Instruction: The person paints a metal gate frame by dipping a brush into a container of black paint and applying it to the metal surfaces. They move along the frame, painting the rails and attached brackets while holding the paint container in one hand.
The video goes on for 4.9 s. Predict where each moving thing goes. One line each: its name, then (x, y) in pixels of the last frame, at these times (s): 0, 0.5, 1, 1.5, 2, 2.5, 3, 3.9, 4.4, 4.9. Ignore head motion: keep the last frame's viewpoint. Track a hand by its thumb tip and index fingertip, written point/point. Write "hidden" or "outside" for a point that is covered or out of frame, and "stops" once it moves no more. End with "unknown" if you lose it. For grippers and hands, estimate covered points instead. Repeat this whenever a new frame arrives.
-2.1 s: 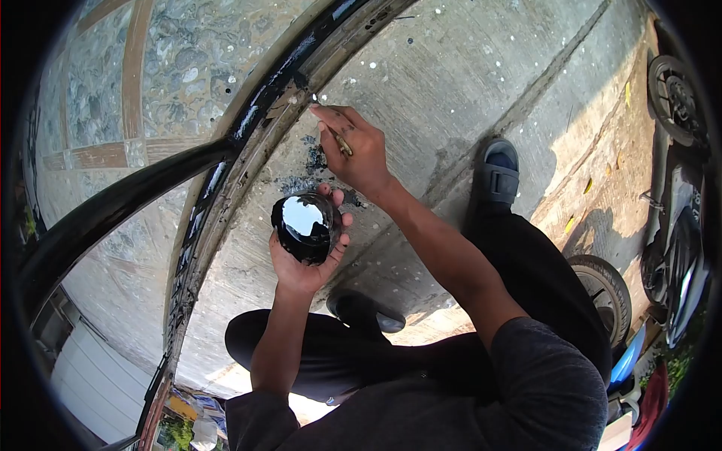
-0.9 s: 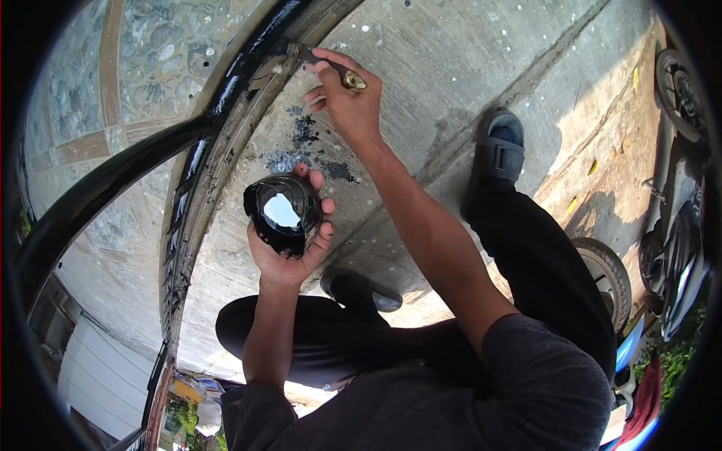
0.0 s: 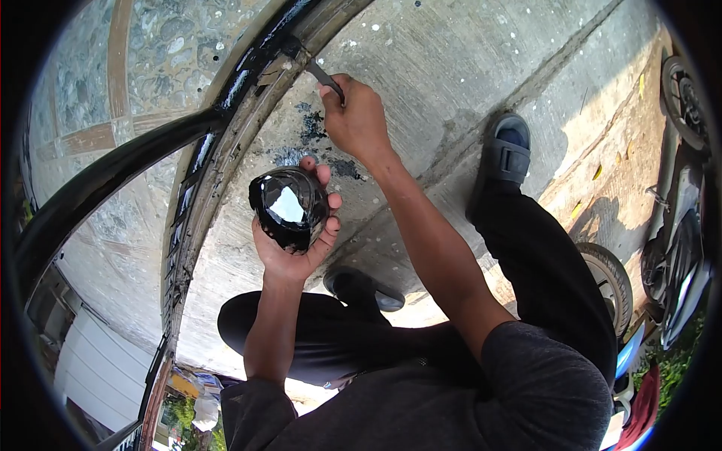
round container of black paint: (289, 209) (288, 208) (290, 206) (291, 203) (288, 201) (289, 203) (290, 205) (293, 209) (276, 219) (286, 210)
paintbrush: (317, 72) (288, 107) (304, 90) (292, 96) (284, 111) (324, 71) (308, 81) (289, 116) (277, 107) (284, 121)
right hand: (324, 91)/(326, 92) (301, 120)/(307, 126) (309, 106)/(308, 110) (306, 111)/(309, 117) (297, 127)/(298, 132) (327, 88)/(322, 93) (312, 104)/(307, 110) (300, 141)/(301, 127) (301, 125)/(301, 115) (305, 154)/(305, 132)

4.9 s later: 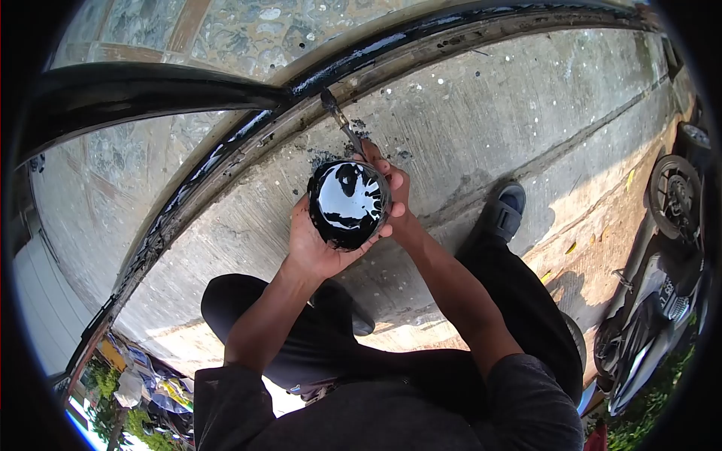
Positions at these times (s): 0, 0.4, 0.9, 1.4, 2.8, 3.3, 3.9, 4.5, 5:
round container of black paint: (349, 203) (346, 199) (340, 211) (346, 204) (398, 168) (314, 165) (314, 181) (299, 180) (301, 179)
paintbrush: (346, 129) (403, 110) (358, 26) (412, 15) (584, 123) (425, 80) (410, 90) (397, 82) (403, 92)
left hand: (320, 173)/(373, 166) (322, 165)/(383, 157) (316, 178)/(373, 172) (318, 169)/(377, 165) (381, 139)/(433, 140) (290, 138)/(340, 115) (296, 170)/(317, 128) (278, 165)/(306, 122) (276, 163)/(309, 123)
right hand: (355, 164)/(360, 145) (426, 135)/(424, 122) (389, 13)/(392, 13) (419, 8)/outside (591, 129)/(582, 113) (447, 82)/(428, 73) (420, 96)/(406, 85) (413, 102)/(393, 84) (420, 106)/(402, 91)

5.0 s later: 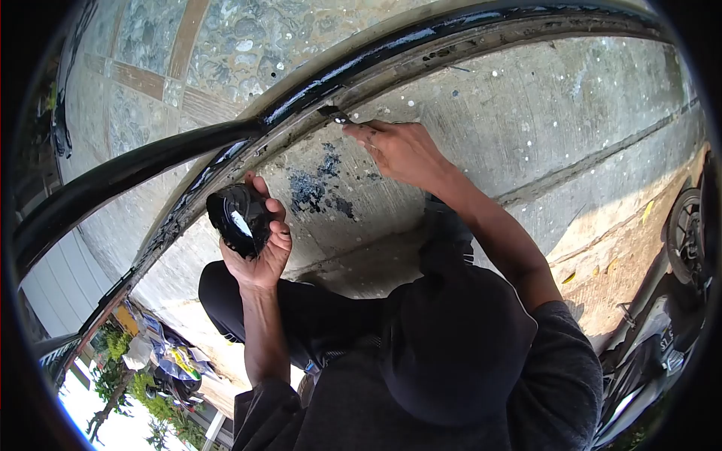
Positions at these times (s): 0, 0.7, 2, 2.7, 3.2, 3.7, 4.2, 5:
round container of black paint: (239, 219) (232, 225) (233, 230) (238, 232) (252, 230) (268, 245) (279, 245) (285, 234)
paintbrush: (353, 125) (336, 119) (320, 128) (388, 105) (252, 41) (275, 38) (311, 21) (317, 40)
left hand: (221, 207)/(247, 172) (214, 213)/(238, 181) (214, 220)/(238, 189) (221, 221)/(243, 189) (227, 213)/(259, 187) (250, 225)/(277, 206) (256, 219)/(294, 207) (262, 212)/(300, 198)
right hand: (371, 138)/(352, 124) (355, 140)/(337, 125) (339, 141)/(320, 130) (404, 119)/(391, 99) (242, 26)/(260, 36) (260, 31)/(287, 37) (290, 11)/(320, 17) (309, 43)/(313, 43)

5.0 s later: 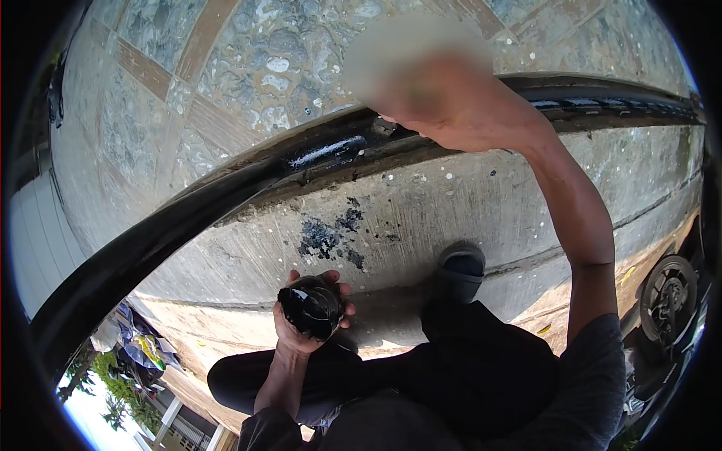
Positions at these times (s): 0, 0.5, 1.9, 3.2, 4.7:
round container of black paint: (311, 307) (310, 311) (306, 312) (338, 331) (359, 328)
paintbrush: (395, 113) (354, 87) (597, 167) (580, 194) (610, 242)
left hand: (284, 277)/(331, 273) (284, 278)/(327, 274) (282, 280)/(325, 273) (333, 321)/(362, 280) (355, 309)/(398, 280)
right hand: (386, 116)/(386, 112) (349, 66)/(363, 82) (608, 165)/(601, 156) (571, 208)/(582, 192) (609, 251)/(610, 237)

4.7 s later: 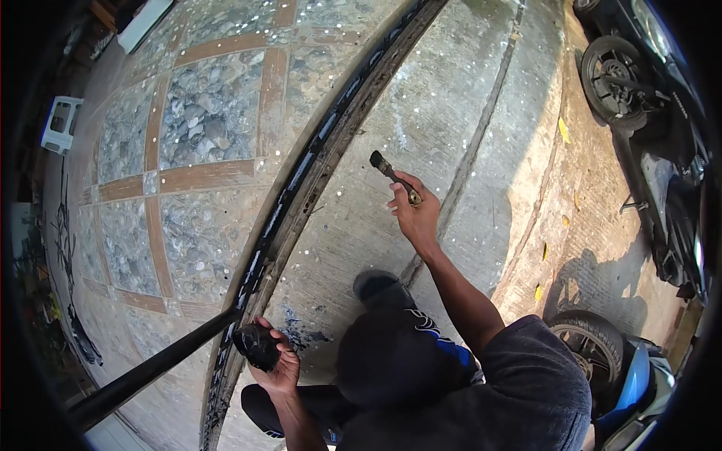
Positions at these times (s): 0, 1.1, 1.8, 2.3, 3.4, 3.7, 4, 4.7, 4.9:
round container of black paint: (257, 346) (270, 364) (256, 365) (257, 370) (253, 380) (252, 378) (240, 389) (241, 429) outside
paintbrush: (395, 178) (291, 237) (271, 284) (280, 264) (266, 289) (258, 296) (255, 317) (260, 392) (248, 407)
left hand: (248, 337)/(255, 316) (257, 359)/(268, 340) (242, 361)/(252, 340) (244, 366)/(251, 346) (239, 376)/(245, 356) (240, 376)/(243, 358) (231, 390)/(228, 372) (234, 431)/(223, 416) outside/(238, 438)
right hand: (398, 184)/(396, 174) (300, 245)/(289, 238) (280, 284)/(269, 282) (287, 269)/(275, 264) (274, 291)/(264, 286) (267, 299)/(257, 297) (267, 320)/(254, 317) (262, 391)/(260, 391) (248, 406)/(247, 406)

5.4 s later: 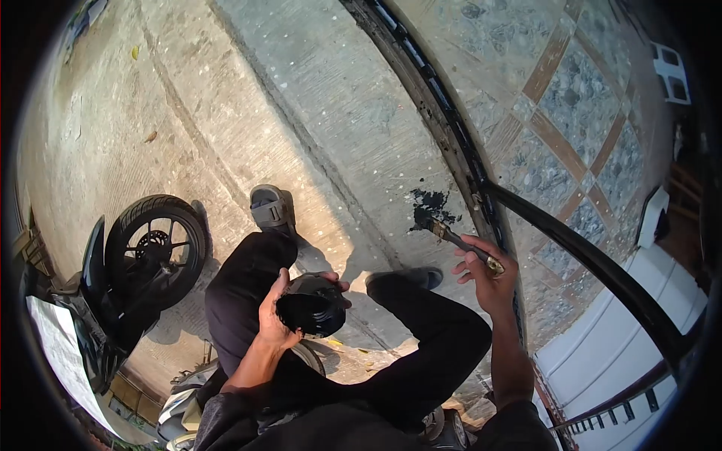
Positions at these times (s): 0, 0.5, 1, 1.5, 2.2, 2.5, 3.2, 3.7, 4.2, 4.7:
round container of black paint: (310, 307) (189, 399) hidden hidden hidden hidden hidden hidden hidden hidden
paintbrush: (463, 244) (452, 306) hidden hidden hidden hidden hidden hidden hidden hidden
left hand: (277, 266)/(331, 277) (138, 336)/(190, 355) unknown
right hand: (469, 255)/(464, 239) (491, 330)/(478, 293) unknown

